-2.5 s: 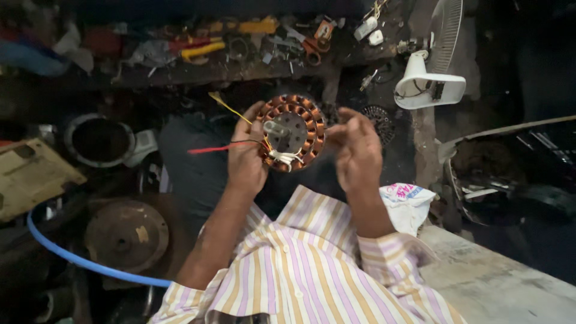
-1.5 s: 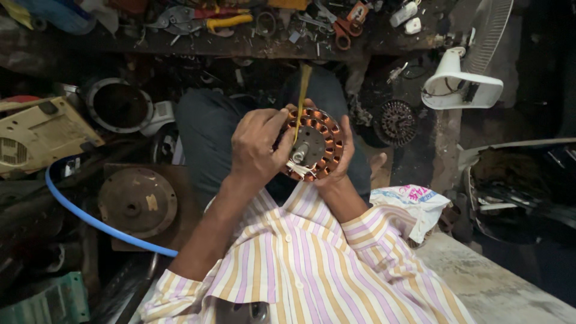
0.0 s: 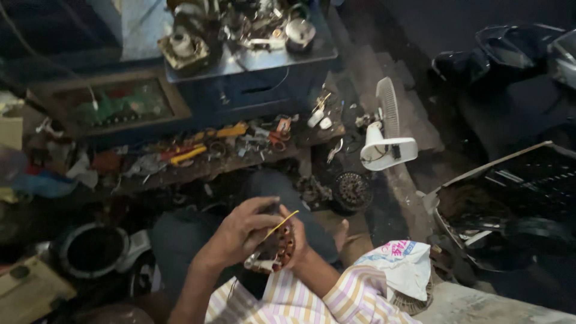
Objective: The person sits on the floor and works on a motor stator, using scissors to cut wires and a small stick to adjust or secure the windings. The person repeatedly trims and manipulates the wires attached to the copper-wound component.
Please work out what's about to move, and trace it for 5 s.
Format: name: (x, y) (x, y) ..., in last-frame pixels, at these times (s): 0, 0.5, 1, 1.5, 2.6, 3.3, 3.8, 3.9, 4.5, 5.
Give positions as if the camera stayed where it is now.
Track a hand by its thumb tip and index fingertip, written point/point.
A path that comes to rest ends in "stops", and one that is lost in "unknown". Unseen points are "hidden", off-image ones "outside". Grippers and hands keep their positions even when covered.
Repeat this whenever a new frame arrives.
copper-wound motor stator: (272, 245) (268, 250) (268, 208) (263, 205) (260, 211) (261, 207) (259, 208) (256, 208) (264, 212) (266, 206)
left hand: (264, 229)/(277, 216) (266, 225)/(276, 213) (236, 242)/(222, 227) (274, 226)/(266, 221) (245, 207)/(235, 202) (266, 229)/(258, 223) (267, 224)/(256, 223) (267, 223)/(257, 222) (187, 249)/(192, 250) (207, 254)/(207, 250)
right hand: (283, 208)/(263, 213) (278, 209)/(260, 213) (298, 182)/(255, 187) (291, 184)/(270, 187) (288, 186)/(262, 178) (290, 185)/(258, 189) (288, 187)/(262, 191) (286, 185)/(260, 188) (299, 182)/(249, 177) (294, 183)/(253, 180)

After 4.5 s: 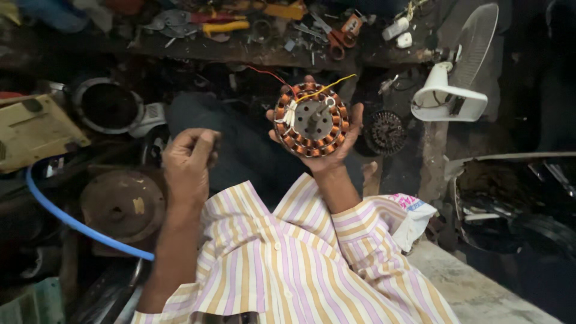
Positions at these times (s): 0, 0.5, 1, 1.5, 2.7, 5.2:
copper-wound motor stator: (311, 121) (310, 115) (309, 115) (315, 118) (314, 115) (339, 129)
left hand: (212, 135)/(218, 138) (229, 147)/(229, 142) (221, 144)/(225, 138) (189, 23)/(185, 12) (315, 101)/(313, 84) (225, 100)/(229, 92)
right hand: (366, 97)/(307, 71) (354, 97)/(304, 78) (355, 96)/(300, 77) (365, 99)/(310, 82) (358, 103)/(308, 90) (381, 120)/(332, 108)

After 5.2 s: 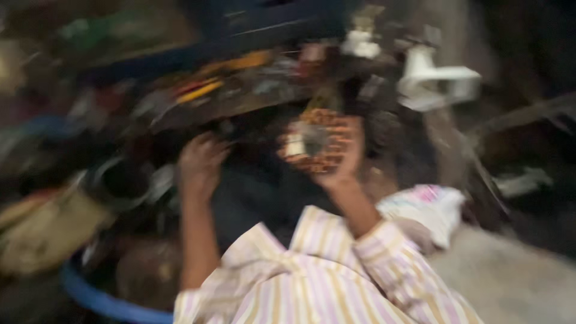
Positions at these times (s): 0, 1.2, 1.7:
copper-wound motor stator: (316, 141) (317, 126) (314, 125)
left hand: (208, 144)/(211, 134) (77, 67)/(68, 70) (18, 71)/outside
right hand: (353, 119)/(302, 123) (354, 101)/(300, 99) (355, 95)/(299, 96)

